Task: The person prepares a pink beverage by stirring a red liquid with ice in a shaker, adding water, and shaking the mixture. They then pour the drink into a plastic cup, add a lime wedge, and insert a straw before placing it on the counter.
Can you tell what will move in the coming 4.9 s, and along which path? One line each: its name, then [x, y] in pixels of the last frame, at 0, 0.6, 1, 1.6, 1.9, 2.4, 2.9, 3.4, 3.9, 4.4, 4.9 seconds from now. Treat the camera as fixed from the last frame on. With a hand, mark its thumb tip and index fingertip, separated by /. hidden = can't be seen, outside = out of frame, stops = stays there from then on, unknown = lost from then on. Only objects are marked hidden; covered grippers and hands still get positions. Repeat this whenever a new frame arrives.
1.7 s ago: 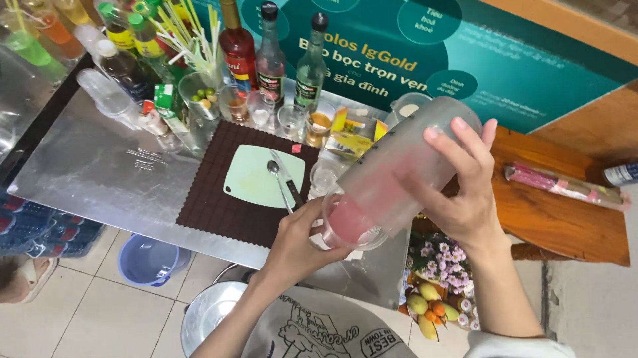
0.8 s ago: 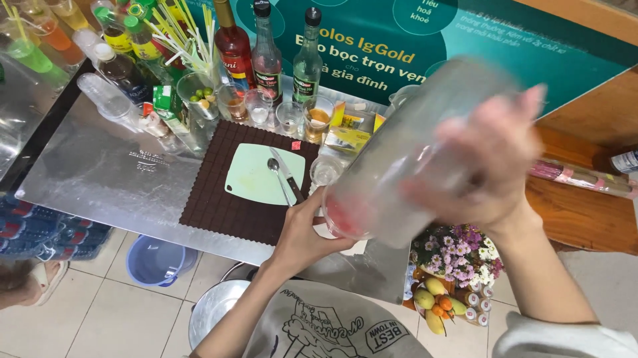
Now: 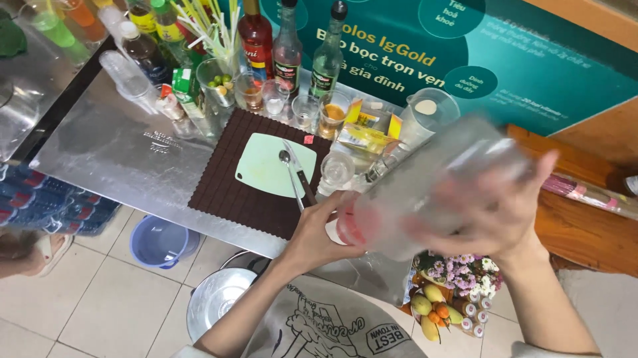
translucent plastic shaker: [431, 189] [402, 179] [290, 163] [176, 137] stops
clear plastic cup for pink drink: [353, 223] [338, 223] [264, 231] [200, 248] [208, 230] [221, 210] [227, 206] [230, 208] [226, 195] [222, 193] [211, 147]
left hand: [366, 248]/[361, 193] [347, 248]/[338, 196] [285, 250]/[258, 205] [226, 249]/[188, 231] [230, 232]/[200, 214] [239, 212]/[215, 190] [242, 207]/[220, 186] [247, 210]/[225, 189] [243, 200]/[220, 177] [238, 196]/[217, 177] [229, 155]/[201, 129]
right hand: [424, 206]/[467, 207] [379, 180]/[397, 193] [272, 192]/[298, 152] [176, 164]/[190, 126] [218, 142]/[222, 126] [246, 92]/[240, 95] [236, 84]/[240, 91] [240, 88]/[242, 93] [235, 82]/[232, 82] [235, 89]/[235, 88] [237, 83]/[237, 83]

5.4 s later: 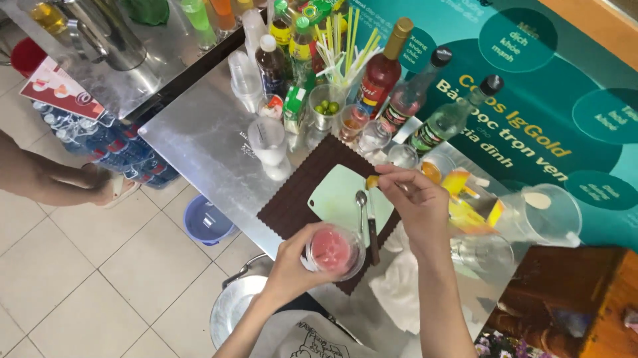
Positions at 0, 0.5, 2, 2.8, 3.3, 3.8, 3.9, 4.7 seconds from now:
clear plastic cup for pink drink: [333, 252] [337, 312] [331, 296] [300, 284] [286, 197] [279, 160] [284, 152] [355, 179]
lime wedge: [372, 182] [357, 317] [342, 295] [312, 282] [299, 189] [288, 154] [294, 148] [362, 175]
white bendy straw: hidden hidden hidden hidden hidden hidden [350, 54] [402, 156]
white cloth: [399, 286] [399, 286] [408, 292] [411, 281] hidden hidden hidden [414, 305]
left hand: [345, 274]/[333, 229] [349, 338]/[339, 285] [345, 325]/[332, 277] [314, 306]/[304, 266] [301, 214]/[285, 172] [296, 177]/[278, 137] [300, 172]/[283, 130] [363, 212]/[366, 154]
right hand: [376, 183]/[378, 181] [359, 301]/[363, 300] [417, 296]/[422, 295] [398, 297]/[404, 294] [357, 85]/[358, 86] [345, 53]/[341, 53] [376, 32]/[378, 28] [461, 153]/[450, 156]

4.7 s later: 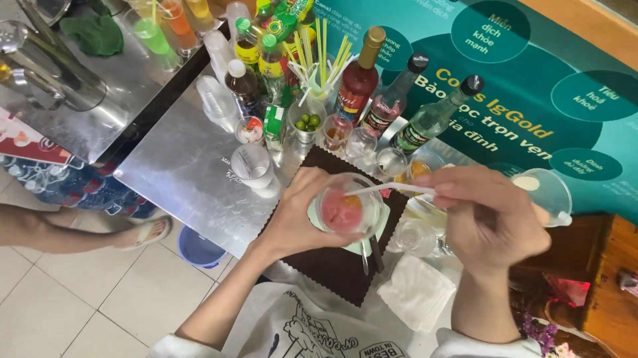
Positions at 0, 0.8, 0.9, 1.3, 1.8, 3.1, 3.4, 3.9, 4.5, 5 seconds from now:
clear plastic cup for pink drink: [346, 208] [411, 295] [421, 300] [424, 283] [409, 274] [406, 287] [408, 289] [416, 300] [409, 286] [406, 283]
white bendy straw: [391, 187] [423, 293] [405, 304] [420, 343] [409, 338] [423, 268] [436, 266] [439, 268] [437, 262] [432, 260]
left hand: [359, 241]/[353, 180] [410, 337]/[428, 275] [417, 340]/[438, 278] [423, 305]/[442, 272] [417, 320]/[427, 276] [406, 322]/[417, 263] [405, 325]/[417, 266] [411, 341]/[426, 279] [408, 323]/[419, 263] [407, 319]/[417, 260]
right hand: [450, 178]/[441, 185] [452, 263]/[496, 261] [466, 273]/[497, 260] outside/[435, 331] [422, 335]/[417, 326] [432, 249]/[427, 258] [430, 272]/[430, 267] [435, 270]/[439, 263] [443, 264]/[440, 259] [438, 258]/[431, 250]

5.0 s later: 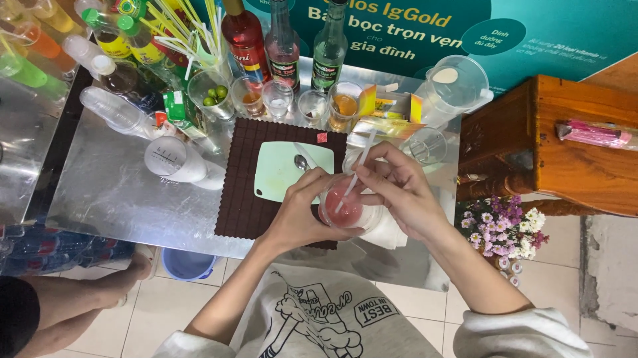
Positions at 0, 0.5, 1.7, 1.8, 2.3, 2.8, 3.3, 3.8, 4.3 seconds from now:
clear plastic cup for pink drink: [348, 204] [348, 206] [338, 206] [338, 204] [332, 208] [328, 244] [281, 208] [243, 192] outside
white bendy straw: [357, 172] [351, 179] [340, 163] [344, 157] [333, 159] [333, 191] [297, 162] [259, 145] hidden
left hand: [358, 235]/[351, 180] [357, 238]/[350, 185] [349, 236]/[340, 178] [348, 235]/[339, 177] [344, 240]/[329, 183] [342, 277]/[325, 214] [300, 238]/[264, 168] [252, 205]/[225, 163] [32, 128]/outside
right hand: [360, 168]/[354, 164] [353, 182]/[349, 178] [353, 169]/[348, 151] [369, 164]/[360, 135] [388, 196]/[387, 169] [348, 262]/[347, 204] [283, 236]/[292, 176] [253, 220]/[266, 170] [176, 168]/[178, 135]

